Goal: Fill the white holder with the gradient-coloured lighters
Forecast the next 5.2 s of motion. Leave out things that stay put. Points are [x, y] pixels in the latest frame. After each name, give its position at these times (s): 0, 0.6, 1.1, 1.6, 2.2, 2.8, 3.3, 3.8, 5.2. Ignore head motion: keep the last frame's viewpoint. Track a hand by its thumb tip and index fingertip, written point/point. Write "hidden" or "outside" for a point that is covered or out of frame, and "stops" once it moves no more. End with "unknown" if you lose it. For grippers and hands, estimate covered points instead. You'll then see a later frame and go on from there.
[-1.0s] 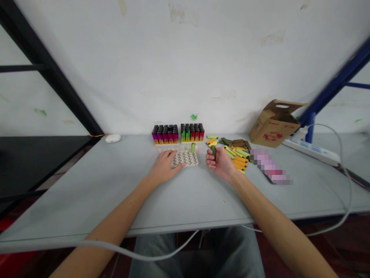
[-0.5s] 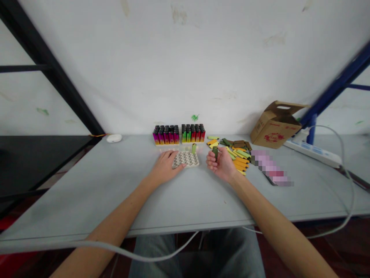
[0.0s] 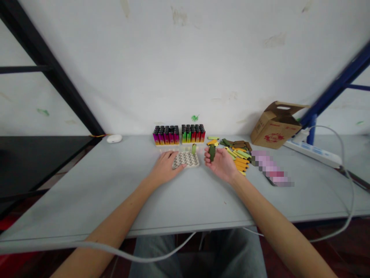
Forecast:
white lighter holder: [186, 160] [189, 163] stops
dark green lighter: [212, 153] [207, 152] [206, 153] [204, 156] [208, 154] [206, 154] [200, 155] stops
yellow lighter: hidden hidden hidden hidden hidden hidden hidden [226, 147] [214, 153]
left hand: [184, 165]/[180, 153] [186, 171]/[183, 155] stops
right hand: [214, 148]/[208, 150] [203, 154]/[204, 152] [204, 154]/[205, 152] [205, 150]/[209, 149] [201, 156]/[207, 154] [198, 155]/[205, 156] [216, 148]/[217, 149] [224, 148]/[222, 144] [213, 151]/[213, 156]

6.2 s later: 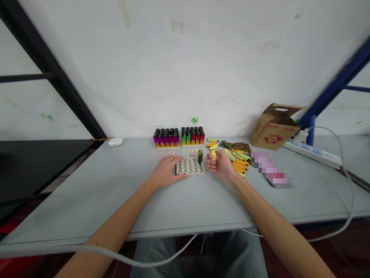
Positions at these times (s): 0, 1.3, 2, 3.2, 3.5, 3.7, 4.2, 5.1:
yellow lighter: [214, 155] [214, 155] [213, 156] [213, 155] [211, 156] [211, 157] [210, 157] [206, 157]
right hand: [213, 152]/[213, 158] [213, 150]/[211, 157] [212, 152]/[211, 159] [213, 151]/[210, 157] [213, 151]/[207, 158] [211, 151]/[206, 158] [211, 150]/[206, 159] [205, 153]/[204, 154]

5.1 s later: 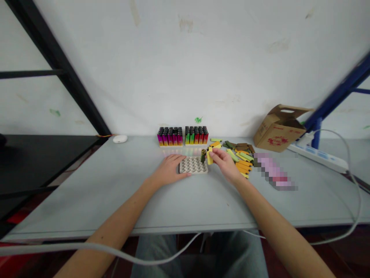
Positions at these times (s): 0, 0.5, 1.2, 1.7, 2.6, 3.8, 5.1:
yellow lighter: [209, 157] [217, 156] [211, 158] [204, 159] [202, 159] [199, 155] [199, 155]
brown lighter: hidden hidden hidden hidden hidden [208, 157] [218, 152]
right hand: [208, 153]/[207, 154] [214, 148]/[212, 153] [209, 154]/[212, 146] [206, 159]/[203, 155] [206, 159]/[203, 152] [212, 152]/[211, 152] [210, 152]/[211, 154]

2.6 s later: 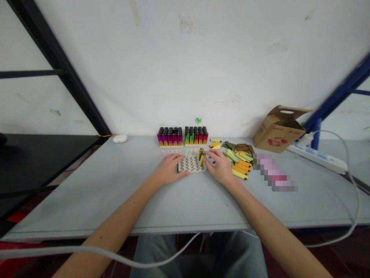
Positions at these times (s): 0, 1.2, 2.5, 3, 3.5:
brown lighter: hidden [208, 157] [218, 152] stops
right hand: [205, 159]/[203, 152] [212, 152]/[211, 152] [210, 152]/[211, 154] [210, 153]/[217, 161] [211, 154]/[213, 159]

